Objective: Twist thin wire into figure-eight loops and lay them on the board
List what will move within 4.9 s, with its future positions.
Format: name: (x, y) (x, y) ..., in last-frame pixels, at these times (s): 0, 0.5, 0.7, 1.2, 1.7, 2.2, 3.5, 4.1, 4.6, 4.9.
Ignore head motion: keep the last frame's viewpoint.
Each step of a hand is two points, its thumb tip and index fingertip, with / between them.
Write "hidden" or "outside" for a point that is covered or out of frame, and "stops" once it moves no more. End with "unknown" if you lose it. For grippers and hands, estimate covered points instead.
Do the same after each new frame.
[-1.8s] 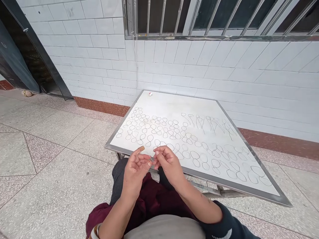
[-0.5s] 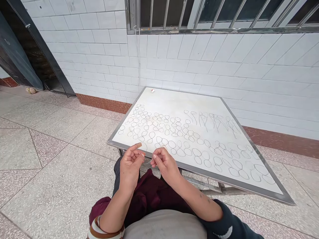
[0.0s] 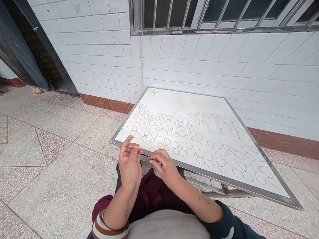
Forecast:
thin metal wire: (145, 156) (143, 157) (144, 157) (145, 157) (145, 156) (145, 155) (158, 171) stops
left hand: (138, 145)/(131, 137) (138, 140)/(131, 132) (139, 141)/(131, 134) (143, 144)/(136, 136) (143, 143)/(135, 136) (143, 143)/(135, 136) (156, 154)/(150, 143) (161, 159)/(155, 146) (163, 165)/(157, 152) (162, 162)/(158, 149)
right hand: (152, 160)/(149, 160) (149, 163)/(145, 163) (148, 161)/(145, 161) (149, 162)/(144, 160) (147, 166)/(140, 157) (146, 168)/(140, 154) (154, 150)/(152, 149) (157, 151)/(155, 152) stops

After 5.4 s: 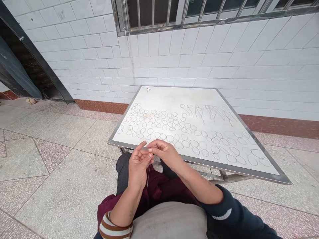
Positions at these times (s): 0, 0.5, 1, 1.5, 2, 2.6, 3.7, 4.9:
thin metal wire: (150, 168) (148, 166) (150, 167) (150, 164) (144, 160) (139, 159) (148, 152) (153, 151)
left hand: (152, 153)/(145, 142) (146, 152)/(139, 143) (142, 152)/(138, 143) (143, 151)/(138, 143) (141, 152)/(133, 141) (129, 150)/(119, 140) (149, 147)/(139, 137) (153, 146)/(144, 136)
right hand: (149, 148)/(147, 148) (144, 161)/(148, 155) (145, 160)/(148, 157) (145, 160)/(146, 158) (145, 159)/(141, 162) (149, 163)/(146, 167) (151, 153)/(149, 156) (158, 153)/(152, 153)

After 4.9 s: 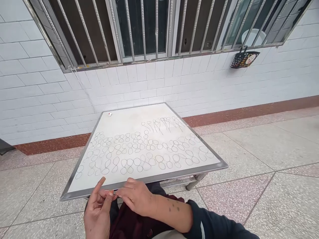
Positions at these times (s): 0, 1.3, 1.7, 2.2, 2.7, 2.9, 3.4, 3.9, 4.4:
thin metal wire: (116, 194) (110, 203) (110, 202) (107, 206) (104, 208) (105, 208) (108, 208) (111, 204) (114, 196)
left hand: (113, 189)/(103, 178) (100, 198)/(92, 185) (102, 198)/(94, 184) (92, 201)/(83, 188) (87, 203)/(76, 190) (85, 203)/(74, 190) (88, 203)/(77, 190) (94, 199)/(87, 184) (102, 189)/(97, 175)
right hand: (122, 194)/(116, 196) (117, 203)/(116, 207) (119, 204)/(119, 210) (121, 204)/(119, 209) (120, 205)/(121, 212) (121, 206)/(121, 211) (126, 204)/(125, 211) (130, 196)/(127, 203) (125, 199)/(125, 204)

